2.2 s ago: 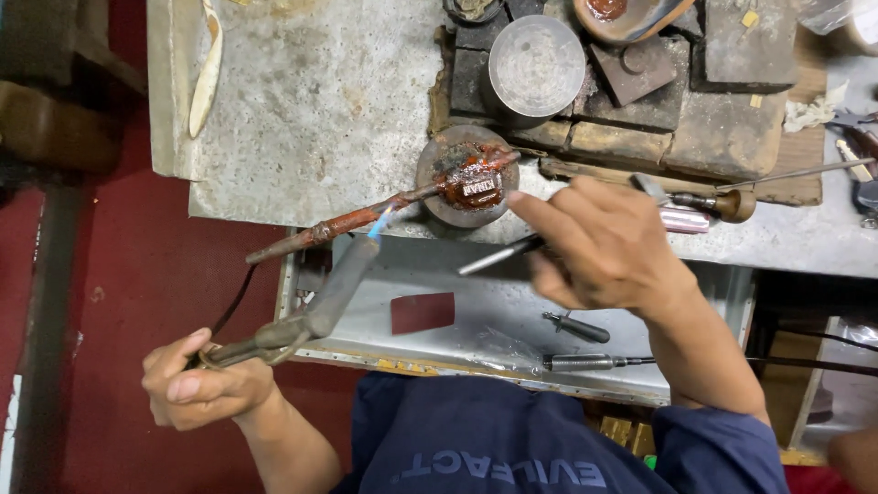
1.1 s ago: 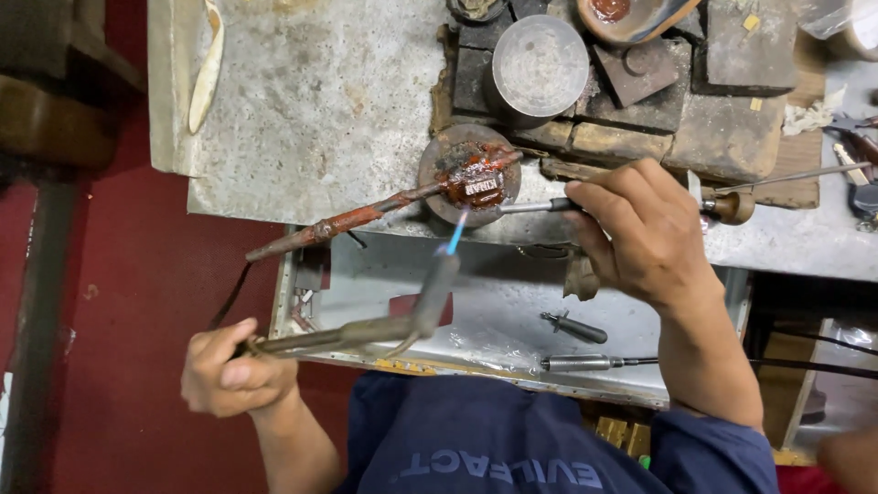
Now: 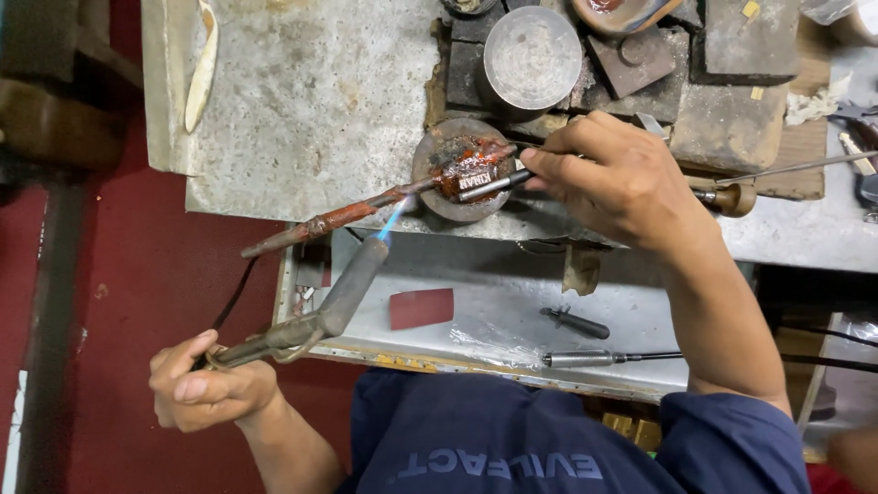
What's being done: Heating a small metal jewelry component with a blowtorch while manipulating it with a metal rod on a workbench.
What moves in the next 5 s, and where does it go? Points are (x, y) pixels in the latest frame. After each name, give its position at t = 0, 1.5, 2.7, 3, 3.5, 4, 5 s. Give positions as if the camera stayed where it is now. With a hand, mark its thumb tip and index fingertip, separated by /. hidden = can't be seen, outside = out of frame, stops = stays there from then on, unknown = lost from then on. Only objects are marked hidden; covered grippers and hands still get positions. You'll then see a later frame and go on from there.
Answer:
brass gas blowtorch with grey nozzle: (299, 331) (354, 320) (318, 335) (324, 337) (320, 337) (314, 337) (292, 346)
metal rod with black grip and small hammer head: (556, 165) (603, 306) (533, 286) (536, 284) (530, 281) (542, 265) (539, 259)
left hand: (175, 389)/(203, 341) (225, 378)/(240, 330) (209, 378)/(228, 333) (215, 378)/(234, 330) (213, 375)/(232, 330) (212, 380)/(230, 330) (204, 389)/(225, 334)
right hand: (526, 179)/(533, 157) (583, 294)/(598, 280) (512, 275)/(531, 265) (513, 271)/(532, 262) (509, 265)/(529, 255) (535, 257)/(539, 250) (512, 256)/(534, 244)

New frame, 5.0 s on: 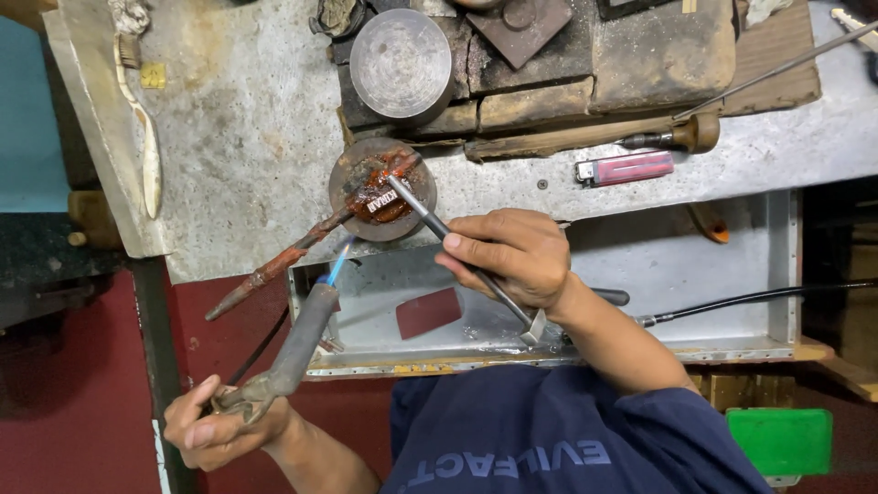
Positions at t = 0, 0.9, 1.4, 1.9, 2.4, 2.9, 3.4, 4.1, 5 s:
brass gas blowtorch with grey nozzle: (270, 383) (336, 351) (280, 381) (279, 381) (277, 383) (262, 385) (309, 358) (295, 362) (306, 357)
metal rod with black grip and small hammer head: (464, 255) (511, 276) (476, 283) (474, 277) (466, 278) (507, 242) (495, 270) (473, 274) (517, 242)
left hand: (184, 440)/(211, 384) (216, 435)/(223, 382) (181, 461)/(199, 403) (180, 457)/(199, 400) (178, 456)/(199, 398) (177, 462)/(197, 405) (205, 436)/(219, 383) (189, 441)/(213, 388) (192, 440)/(219, 387)
right hand: (438, 258)/(450, 242) (483, 270)/(501, 257) (448, 278)/(467, 263) (447, 271)/(460, 257) (439, 266)/(454, 257) (483, 238)/(490, 226) (466, 262)/(479, 248) (445, 267)/(459, 255) (495, 226)/(499, 225)

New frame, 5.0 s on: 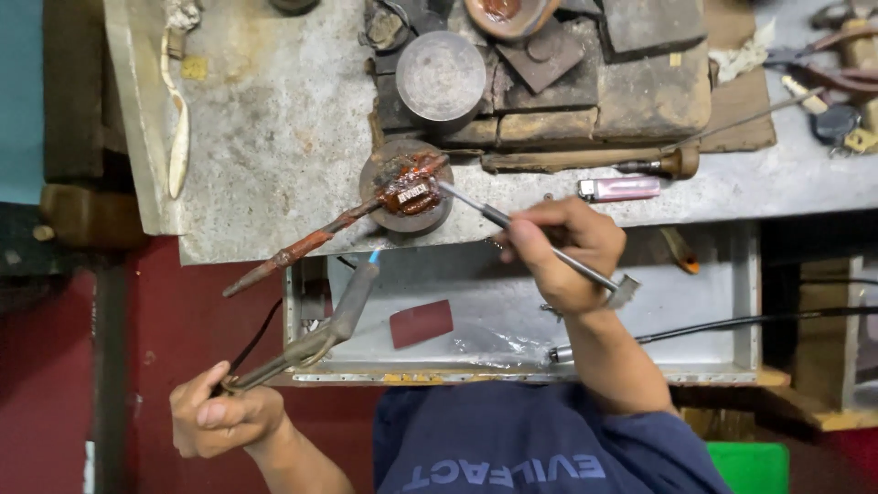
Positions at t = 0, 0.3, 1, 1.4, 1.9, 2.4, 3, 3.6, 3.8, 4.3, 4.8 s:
brass gas blowtorch with grey nozzle: (313, 344) (341, 320) (352, 319) (296, 339) (306, 333) (301, 336) (304, 334) (302, 333) (325, 334) (323, 322) (323, 311)
metal rod with black grip and small hammer head: (532, 237) (590, 265) (571, 209) (495, 166) (491, 167) (493, 161) (500, 151) (522, 159) (521, 163) (508, 153) (508, 156)
left hand: (197, 414)/(222, 369) (211, 397)/(235, 355) (216, 389)/(238, 349) (179, 412)/(210, 367) (188, 401)/(217, 359) (188, 406)/(215, 363) (186, 408)/(215, 364) (186, 407)/(215, 363) (198, 399)/(225, 357) (197, 397)/(225, 357) (200, 391)/(223, 354)
right hand: (515, 221)/(516, 222) (589, 277)/(591, 247) (559, 216)/(557, 199) (484, 175)/(466, 167) (483, 171)/(457, 155) (473, 168)/(462, 154) (484, 160)/(472, 146) (503, 170)/(490, 150) (499, 175)/(487, 151) (487, 160)/(474, 143) (492, 163)/(474, 148)

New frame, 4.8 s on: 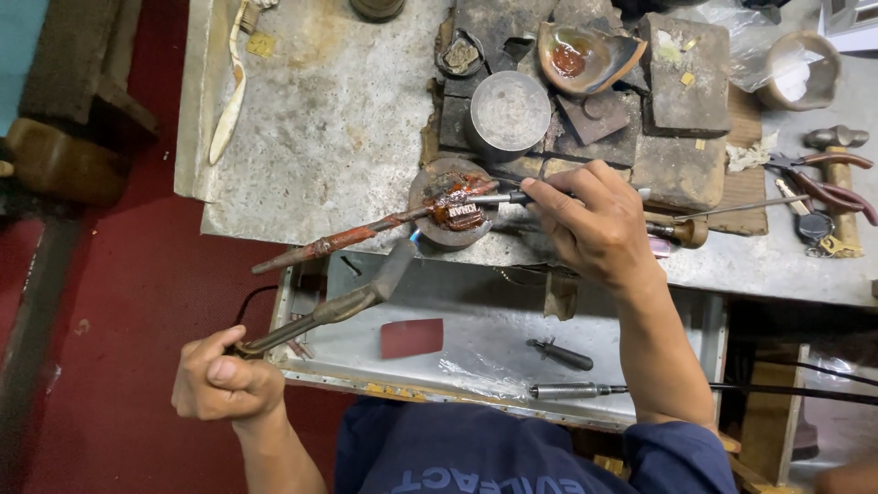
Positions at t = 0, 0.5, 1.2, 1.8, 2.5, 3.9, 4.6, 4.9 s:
brass gas blowtorch with grey nozzle: (340, 307) (342, 301) (307, 295) (295, 282) (289, 300) (291, 299) (342, 262) (358, 308)
metal rod with black grip and small hammer head: (556, 196) (557, 198) (562, 186) (542, 174) (519, 174) (536, 176) (604, 203) (584, 211)
left hand: (207, 367)/(229, 333) (209, 363)/(235, 328) (188, 354)/(224, 323) (169, 317)/(215, 296) (166, 332)/(207, 309) (173, 345)/(208, 320) (214, 314)/(249, 298) (213, 345)/(245, 315)
right hand: (537, 199)/(528, 183) (536, 201)/(527, 185) (540, 191)/(533, 174) (532, 182)/(515, 167) (531, 170)/(492, 162) (546, 170)/(510, 163) (577, 207)/(583, 190) (559, 217)/(564, 200)

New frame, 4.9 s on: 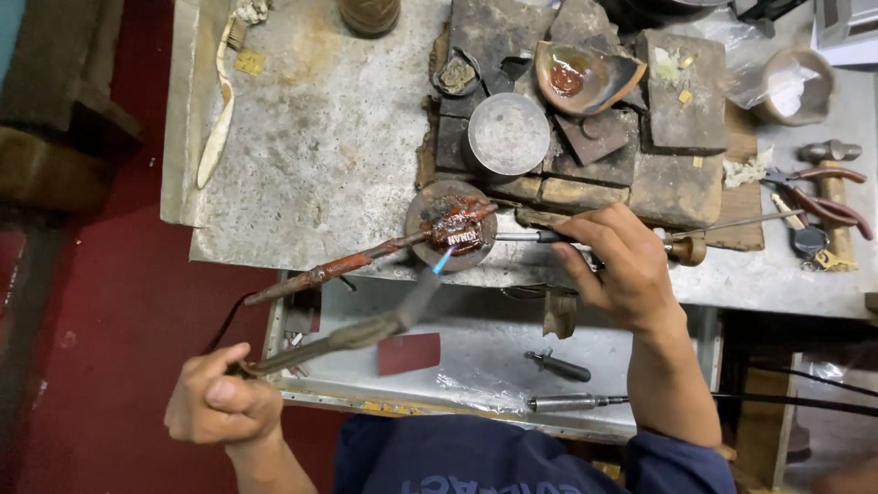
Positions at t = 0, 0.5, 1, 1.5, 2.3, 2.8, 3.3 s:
brass gas blowtorch with grey nozzle: (354, 336) (371, 351) (363, 355) (369, 357) (375, 361) (379, 358) (372, 358)
metal rod with black grip and small hammer head: (583, 237) (595, 254) (611, 268) (601, 261) (555, 253) (554, 248) (591, 231)
left hand: (204, 385)/(237, 347) (238, 401)/(253, 360) (246, 405)/(258, 363) (246, 408)/(259, 366) (247, 406)/(261, 366) (249, 404)/(263, 364) (240, 407)/(256, 366)
right hand: (557, 243)/(562, 225) (576, 256)/(582, 240) (591, 271)/(597, 255) (578, 263)/(587, 249) (534, 253)/(540, 244) (532, 250)/(538, 238) (572, 222)/(553, 222)

